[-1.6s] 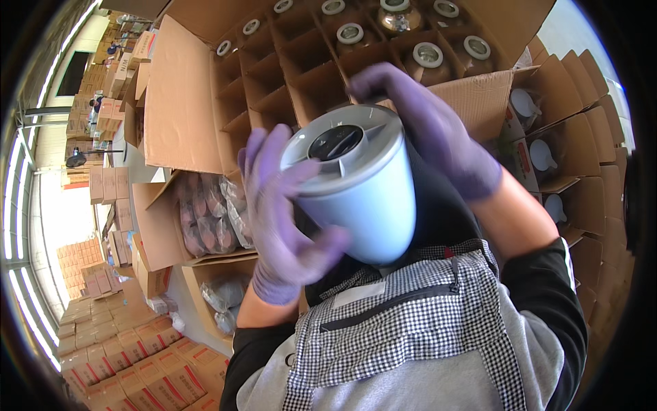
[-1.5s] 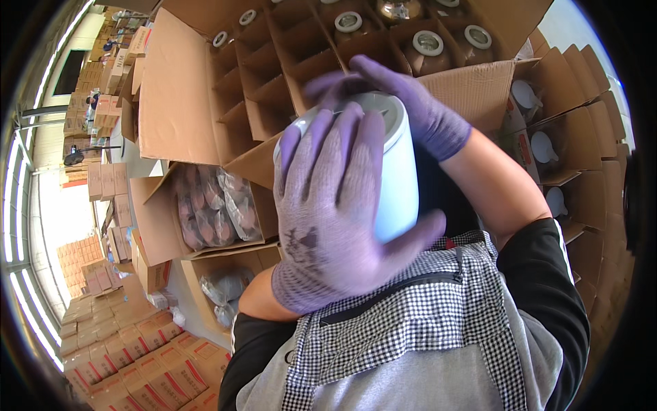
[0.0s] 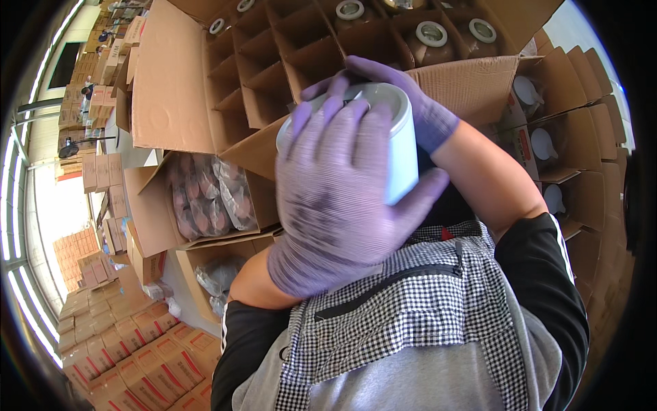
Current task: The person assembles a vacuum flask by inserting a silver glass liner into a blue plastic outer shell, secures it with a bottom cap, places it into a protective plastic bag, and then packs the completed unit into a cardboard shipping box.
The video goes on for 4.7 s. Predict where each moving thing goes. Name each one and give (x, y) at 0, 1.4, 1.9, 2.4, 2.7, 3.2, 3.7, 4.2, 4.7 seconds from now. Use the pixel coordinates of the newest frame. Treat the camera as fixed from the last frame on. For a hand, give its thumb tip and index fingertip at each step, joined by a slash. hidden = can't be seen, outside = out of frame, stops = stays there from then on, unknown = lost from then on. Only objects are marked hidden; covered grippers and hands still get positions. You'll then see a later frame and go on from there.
light blue flask with handle: (390, 170) (359, 193) (372, 191) (394, 176) (376, 194) (406, 178) (429, 191) (446, 229) (429, 228)
grey bottom cap with black plug: (349, 115) (341, 148) (346, 140) (330, 113) (353, 148) (370, 146) (485, 181) (535, 248) (513, 251)
left hand: (427, 174)/(380, 110) (286, 191)/(309, 163) (368, 197)/(339, 154) (438, 196)/(381, 92) (356, 212)/(336, 167) (432, 192)/(396, 139) (365, 174)/(340, 124) (414, 214)/(392, 167) (393, 217)/(373, 161)
right hand: (348, 59)/(322, 91) (399, 145)/(388, 126) (381, 109)/(364, 117) (328, 64)/(306, 89) (405, 98)/(378, 114) (386, 93)/(374, 121) (501, 183)/(490, 160) (523, 256)/(522, 235) (502, 250)/(499, 236)

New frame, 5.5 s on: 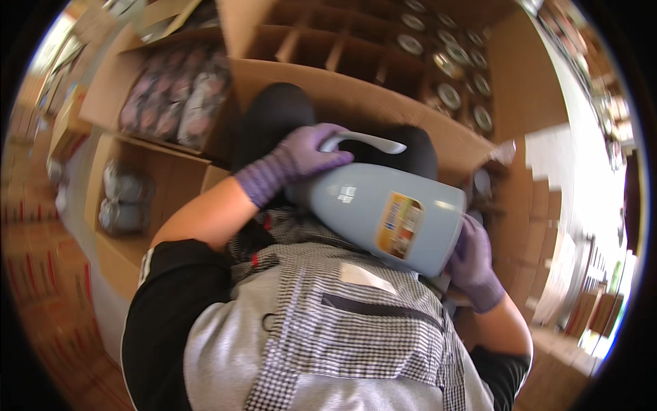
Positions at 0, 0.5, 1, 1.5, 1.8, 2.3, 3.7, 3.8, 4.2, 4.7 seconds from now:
light blue flask with handle: (382, 214) (342, 150) (376, 141) (372, 158) (372, 158) (372, 158) (372, 158) (372, 158) (390, 125) (542, 251)
grey bottom cap with black plug: (456, 232) (368, 91) (376, 94) (384, 96) (384, 96) (384, 96) hidden hidden hidden hidden
clear plastic bag: (125, 185) (125, 185) (124, 182) (91, 60) outside outside (398, 138) (391, 158) (413, 137) (546, 255)
left hand: (349, 159)/(347, 137) (234, 159)/(246, 144) (118, 195)/(116, 196) (100, 31)/(137, 5) unknown
right hand: (447, 244)/(443, 220) (380, 115)/(391, 97) (426, 113)/(435, 103) (237, 162)/(204, 64) outside (418, 7)/outside (369, 243)/(366, 231) (367, 258)/(362, 243) (324, 171)/(323, 162) (568, 295)/(579, 297)

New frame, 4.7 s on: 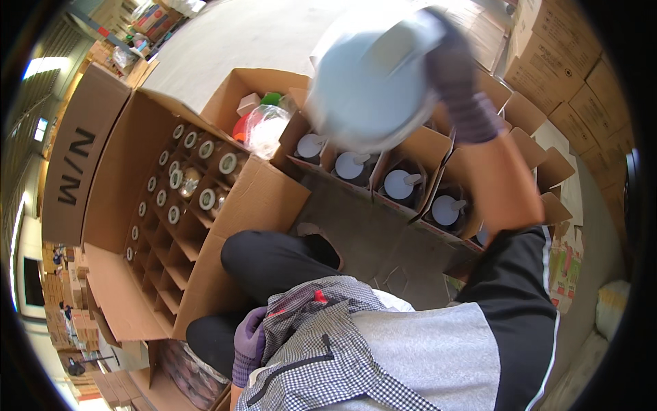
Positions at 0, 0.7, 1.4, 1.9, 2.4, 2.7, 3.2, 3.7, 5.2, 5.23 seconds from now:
light blue flask with handle: (372, 84) (468, 144) hidden hidden hidden hidden hidden hidden hidden hidden
clear plastic bag: (370, 84) (467, 145) hidden hidden hidden hidden hidden hidden hidden hidden
light blue flask with handle: outside outside outside outside (265, 403) (221, 383) (234, 297) (200, 286) stops
grey bottom cap with black plug: hidden hidden hidden hidden (258, 385) (197, 360) (210, 257) (204, 274) (243, 156) (246, 157)
silver glass liner: (174, 215) (174, 215) (174, 215) (174, 215) (174, 215) (174, 215) (174, 215) (174, 215) (185, 200) (186, 199)
left hand: (266, 322)/(269, 310) (256, 316)/(262, 307) (237, 400)/(235, 404) outside outside outside (214, 312)/(199, 301) (207, 324)/(187, 283) (189, 200)/(180, 195) (192, 200)/(183, 195)
right hand: (423, 37)/(424, 11) (474, 127)/(471, 117) (415, 87)/(414, 77) (323, 105)/(319, 100) (249, 246)/(240, 238) (211, 361)/(171, 341) (202, 255)/(208, 255) (176, 240)/(177, 251) (221, 163)/(228, 143) (225, 164)/(231, 144)

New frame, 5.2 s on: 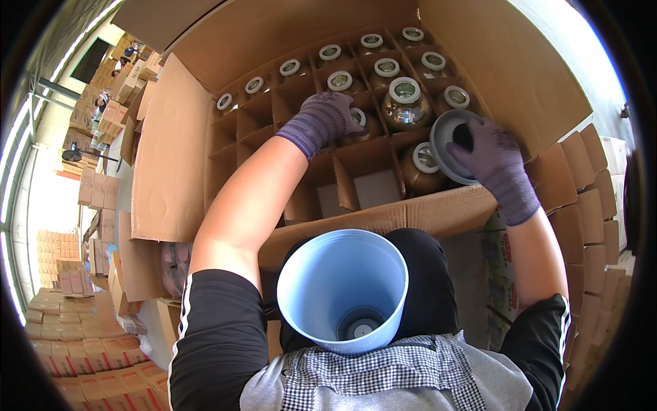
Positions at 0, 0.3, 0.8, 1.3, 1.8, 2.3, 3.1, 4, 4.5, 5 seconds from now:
light blue flask with handle: (344, 292) (344, 292) (344, 292) (370, 322) (433, 337) (426, 330) (404, 319) (321, 325) (328, 342) (328, 342)
grey bottom cap with black plug: (459, 146) (461, 144) (459, 145) (459, 145) (459, 145) (459, 145) (459, 145) (467, 148) (427, 127) (278, 184)
silver glass liner: (358, 123) (349, 110) (355, 184) (515, 230) hidden hidden hidden (344, 311) stops
left hand: (364, 131)/(348, 111) (334, 107)/(320, 84) (236, 207)/(238, 147) (334, 375)/(331, 288) (378, 359)/(350, 274) (364, 343)/(327, 288) (339, 330)/(330, 303) (284, 357)/(328, 305) (220, 248)/(297, 204) (253, 299)/(261, 148)
right hand: (454, 144)/(473, 129) (433, 166)/(446, 136) (424, 234)/(414, 126) (568, 258)/(546, 222) (480, 346)/(471, 283) (464, 341)/(465, 307) (470, 385)/(477, 331) (480, 152)/(461, 117) (436, 136)/(427, 98) (342, 187)/(337, 136)

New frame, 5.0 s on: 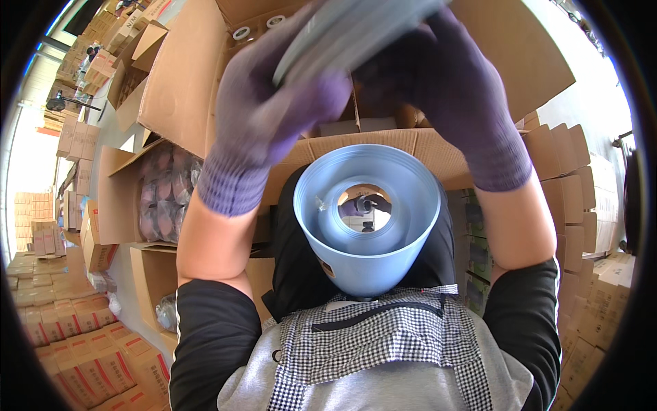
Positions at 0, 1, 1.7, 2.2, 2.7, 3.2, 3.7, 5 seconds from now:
light blue flask with handle: (366, 221) (379, 235) (384, 232) (382, 214) (404, 224) (386, 215) (374, 239) (349, 210)
grey bottom cap with black plug: (354, 33) (370, 168) (367, 172) (361, 163) (357, 152) (369, 165) (369, 170) (345, 148)
left hand: (337, 97)/(332, 15) (413, 259)/(399, 164) (408, 270)/(394, 169) (395, 232)/(394, 127) (452, 262)/(425, 141) (319, 216)/(330, 112) (360, 258)/(364, 151) (382, 239)/(354, 151)
right hand: (394, 63)/(390, 30) (356, 131)/(329, 135) (373, 147)/(350, 137) (390, 94)/(360, 90) (351, 119)/(325, 124) (444, 125)/(380, 107) (416, 151)/(368, 143) (397, 125)/(348, 123)

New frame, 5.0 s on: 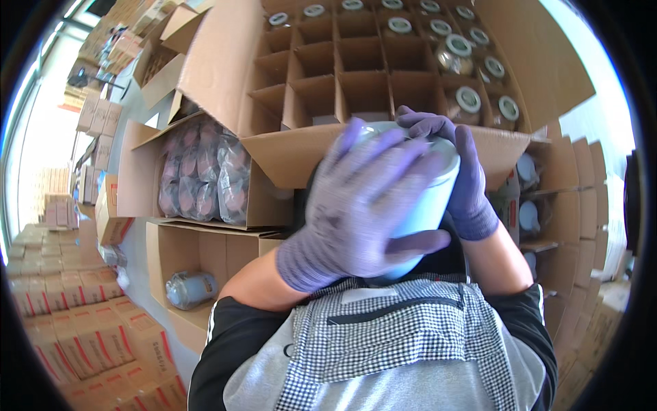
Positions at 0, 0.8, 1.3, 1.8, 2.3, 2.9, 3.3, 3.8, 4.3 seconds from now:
light blue flask with handle: (416, 211) (427, 223) (424, 227) (420, 229) (422, 221) (413, 228) (423, 226) (402, 234) (419, 231)
grey bottom cap with black plug: (406, 152) (410, 170) (407, 169) (405, 171) (401, 168) (401, 177) (395, 165) (404, 186) (398, 187)
left hand: (445, 240)/(425, 155) (458, 263)/(439, 179) (453, 256)/(441, 188) (447, 259)/(439, 177) (450, 255)/(437, 176) (424, 265)/(420, 195) (467, 253)/(463, 168) (361, 223)/(377, 202) (443, 273)/(425, 202)
right hand: (462, 136)/(412, 128) (449, 129)/(409, 128) (454, 133)/(409, 140) (444, 132)/(406, 136) (435, 123)/(406, 145) (451, 160)/(410, 168) (423, 110)/(386, 126) (459, 201)/(442, 183) (430, 142)/(407, 166)

